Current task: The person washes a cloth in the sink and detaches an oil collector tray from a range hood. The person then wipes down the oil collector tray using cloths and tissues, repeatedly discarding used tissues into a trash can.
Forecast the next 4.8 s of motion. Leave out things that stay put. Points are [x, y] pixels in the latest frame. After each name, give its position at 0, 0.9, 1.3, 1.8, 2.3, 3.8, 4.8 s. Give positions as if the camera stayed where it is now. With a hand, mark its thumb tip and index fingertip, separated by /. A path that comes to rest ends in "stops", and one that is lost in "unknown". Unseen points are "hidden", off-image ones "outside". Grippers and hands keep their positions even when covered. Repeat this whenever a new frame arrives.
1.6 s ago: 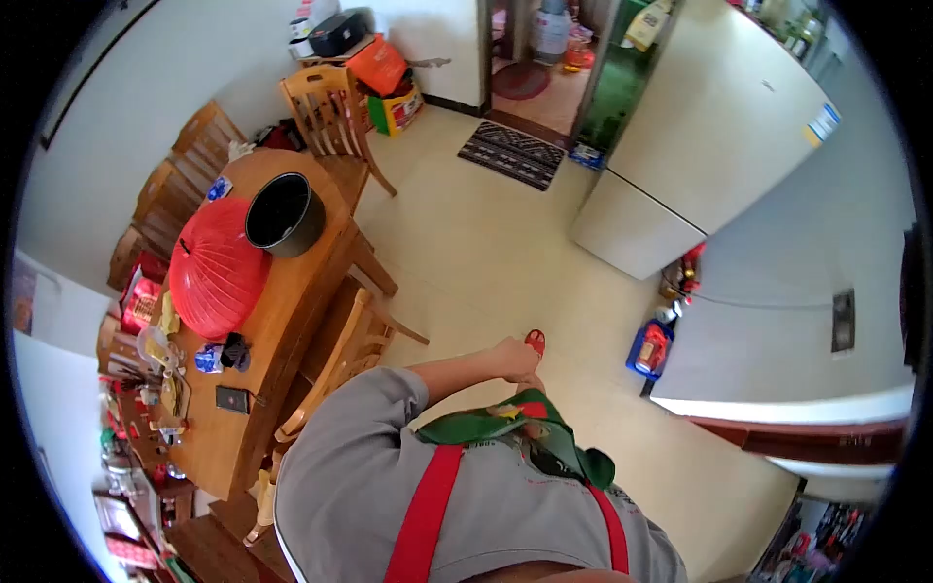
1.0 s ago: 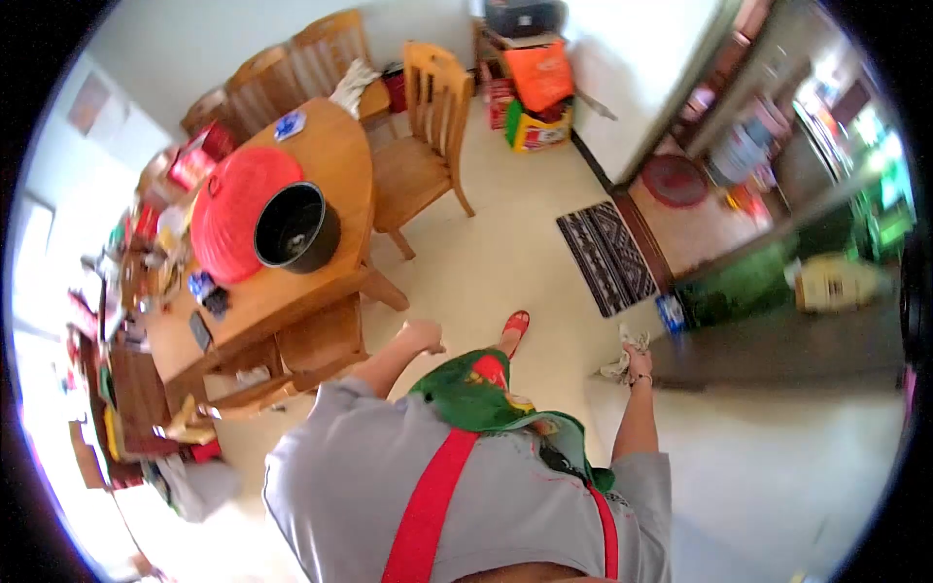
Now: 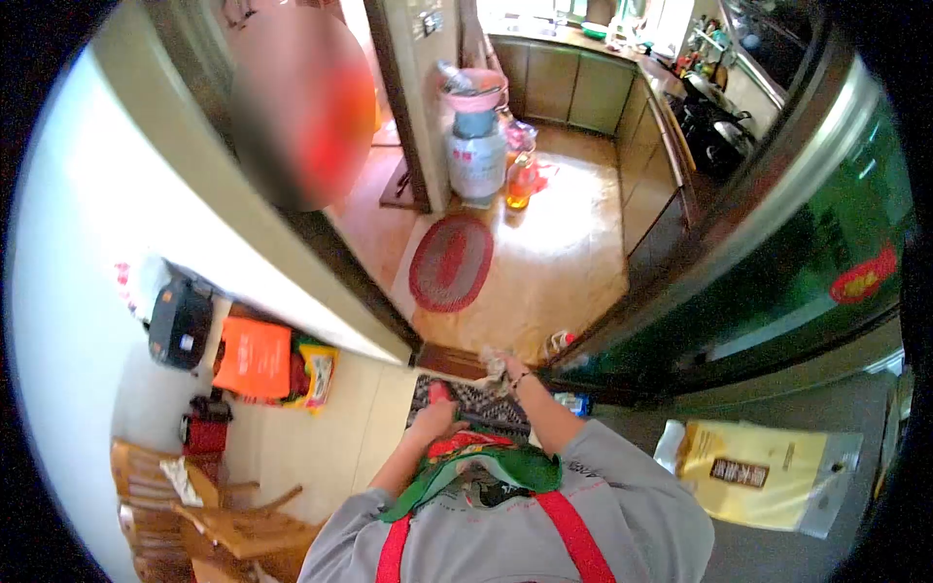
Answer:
grey-white cloth: [496, 369] [567, 176] [582, 128] [605, 76] [591, 49] [536, 34] [534, 40]
left hand: [467, 422]/[458, 404] [572, 166]/[564, 164] [575, 114]/[571, 118] [592, 64]/[591, 69] [575, 40]/[575, 42] [531, 34]/[530, 35] [521, 36]/[520, 38]
right hand: [493, 353]/[487, 358] [570, 178]/[559, 179] [592, 126]/[584, 128] [620, 81]/[612, 82] [603, 50]/[598, 51] [546, 39]/[543, 38] [548, 36]/[550, 38]

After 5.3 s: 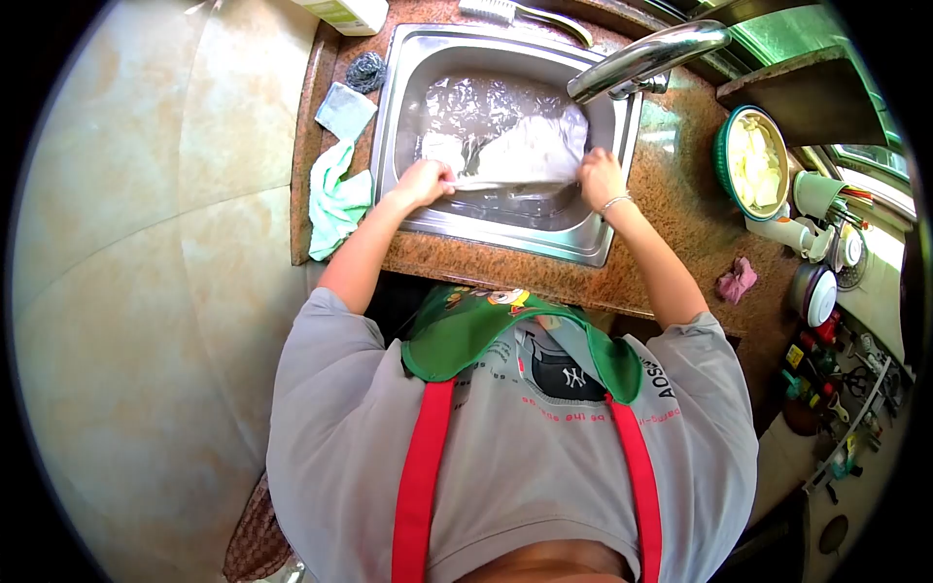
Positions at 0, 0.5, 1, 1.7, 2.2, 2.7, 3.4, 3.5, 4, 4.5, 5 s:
grey-white cloth: [518, 157] [499, 174] [520, 172] [514, 154] [501, 151] [510, 159] [504, 174] [503, 176] [504, 178] [524, 166] [518, 165]
left hand: [451, 190]/[449, 179] [449, 193]/[448, 179] [379, 96]/[381, 87] [449, 182]/[447, 167] [466, 199]/[456, 184] [327, 86]/[340, 65] [458, 200]/[460, 186] [472, 195]/[472, 181] [490, 134]/[515, 152] [501, 136]/[540, 146] [547, 187]/[540, 180]
right hand: [585, 176]/[582, 174] [544, 202]/[545, 194] [657, 168]/[629, 150] [596, 185]/[583, 180] [530, 211]/[542, 200] [658, 156]/[644, 134] [542, 199]/[544, 191] [523, 178]/[523, 164] [521, 209]/[518, 193] [544, 126]/[520, 138] [499, 149]/[504, 153]

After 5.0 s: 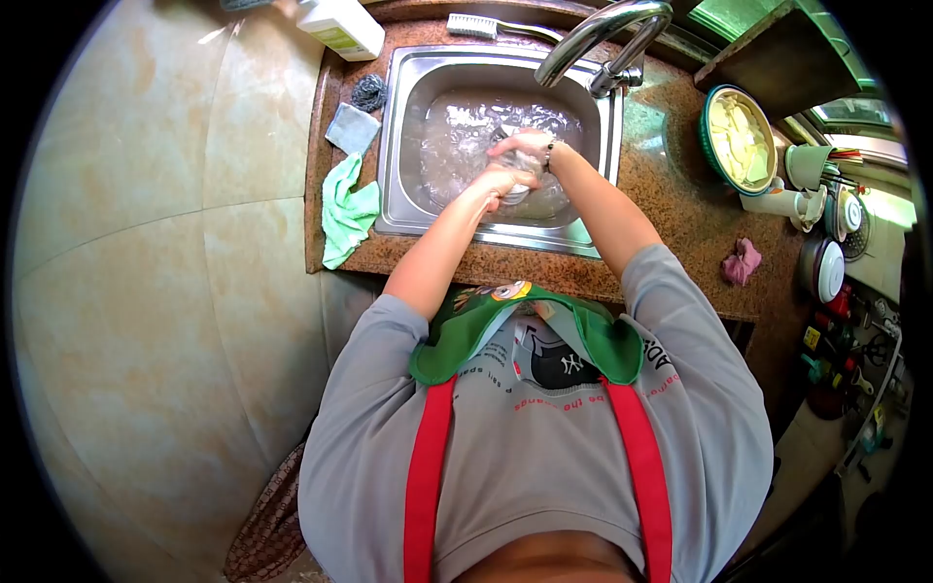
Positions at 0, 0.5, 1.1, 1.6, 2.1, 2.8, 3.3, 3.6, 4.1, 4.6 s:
grey-white cloth: [512, 165] [509, 166] [517, 173] [516, 157] [519, 161] [521, 168] [527, 161] [539, 181] [615, 197] [671, 242]
left hand: [540, 182]/[534, 177] [528, 165]/[530, 175] [537, 166]/[541, 169] [539, 175]/[533, 176] [508, 163]/[544, 167] [545, 188]/[530, 185] [519, 172]/[509, 155] [498, 157]/[510, 168] [579, 164]/[581, 170] [653, 245]/[647, 216]
right hand: [493, 151]/[499, 156] [523, 118]/[514, 137] [499, 146]/[499, 139] [498, 139]/[512, 131] [512, 159]/[502, 127] [508, 133]/[520, 148] [536, 136]/[532, 140] [566, 193]/[566, 176] [698, 203]/[701, 184] [703, 300]/[717, 277]

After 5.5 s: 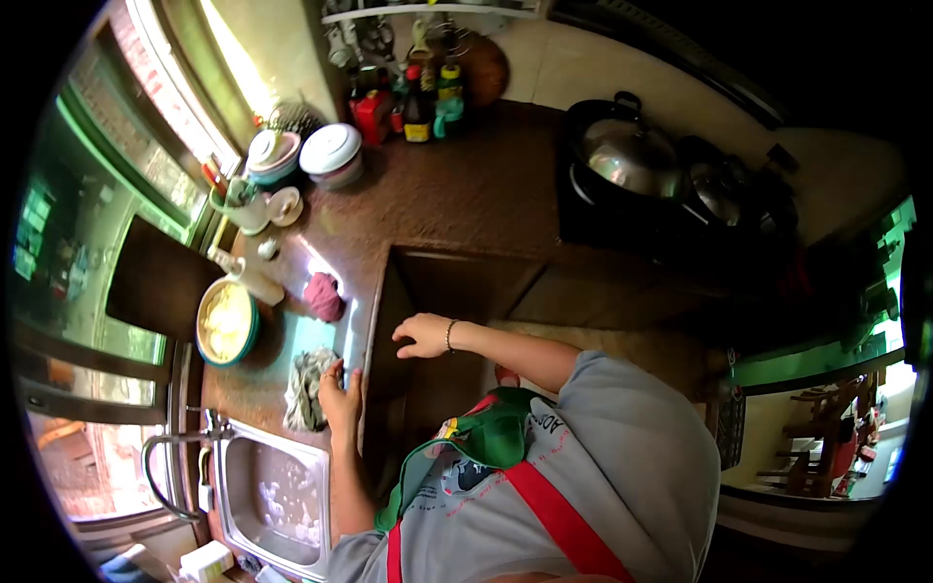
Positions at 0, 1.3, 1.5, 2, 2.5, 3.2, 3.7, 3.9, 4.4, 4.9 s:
long metal oil collector tray: [671, 61] [671, 61] [671, 61] [672, 62] [676, 74] [656, 113] [526, 239] [466, 325] [401, 390] [372, 384]
left hand: [357, 370]/[340, 362] [600, 56]/[603, 68] [597, 42]/[592, 53] [600, 24]/[605, 29] [602, 41]/[602, 44] [573, 116]/[582, 106] [432, 430]/[427, 380] [414, 516]/[398, 473] [400, 536]/[373, 508] [371, 512]/[352, 485]
right hand: [401, 356]/[396, 340] [761, 152]/[749, 149] [760, 133]/[746, 130] [764, 113]/[746, 108] [769, 132]/[752, 123] [752, 137]/[737, 129] [647, 97]/[619, 99] [568, 109]/[539, 123] [438, 190]/[419, 209] [411, 205]/[402, 220]

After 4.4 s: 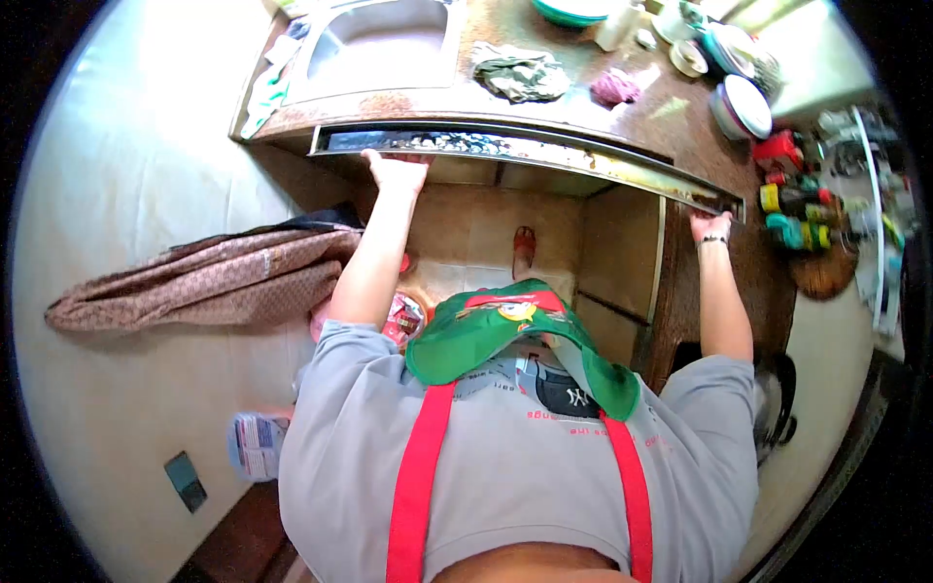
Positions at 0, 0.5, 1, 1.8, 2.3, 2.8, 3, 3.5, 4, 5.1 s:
grey-white cloth: [519, 73] [519, 73] [519, 73] [505, 74] outside outside [568, 15] [521, 40] [440, 63] [487, 72]
long metal oil collector tray: [547, 150] [541, 129] [536, 115] [531, 88] [533, 49] [533, 49] [533, 49] [506, 93] [472, 86] [501, 80]
left hand: [360, 152]/[394, 123] [385, 125]/[415, 108] [396, 106]/[420, 105] [404, 100]/[428, 118] [513, 39]/[501, 26] outside outside [366, 114]/[346, 86] [374, 103]/[356, 85] [370, 103]/[361, 79]
right hand: [732, 212]/[712, 190] [711, 185]/[694, 176] [711, 182]/[695, 185] [527, 63]/[531, 57] outside outside outside outside/[488, 9] [376, 51]/[382, 56] [359, 109]/[370, 94]

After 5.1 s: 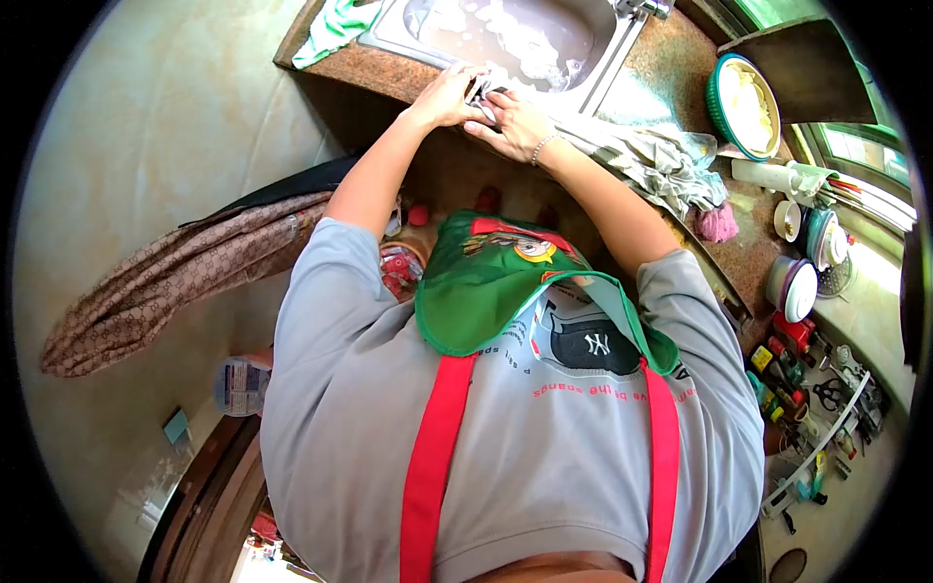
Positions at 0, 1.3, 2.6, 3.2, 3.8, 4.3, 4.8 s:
grey-white cloth: [627, 154] [638, 158] [646, 153] [622, 130] [620, 133] [622, 130] [631, 133]
long metal oil collector tray: [641, 206] [643, 208] [636, 208] [621, 193] [656, 197] [657, 197] [660, 204]
left hand: [483, 115]/[483, 71] [488, 114]/[488, 74] [497, 117]/[499, 71] [497, 116]/[499, 68] [496, 117]/[497, 72] [496, 107]/[515, 69] [494, 109]/[518, 72]
right hand: [471, 132]/[486, 103] [482, 128]/[484, 104] [586, 100]/[583, 94] [540, 103]/[546, 94] [504, 144]/[489, 99] [508, 144]/[502, 95] [533, 158]/[541, 124]

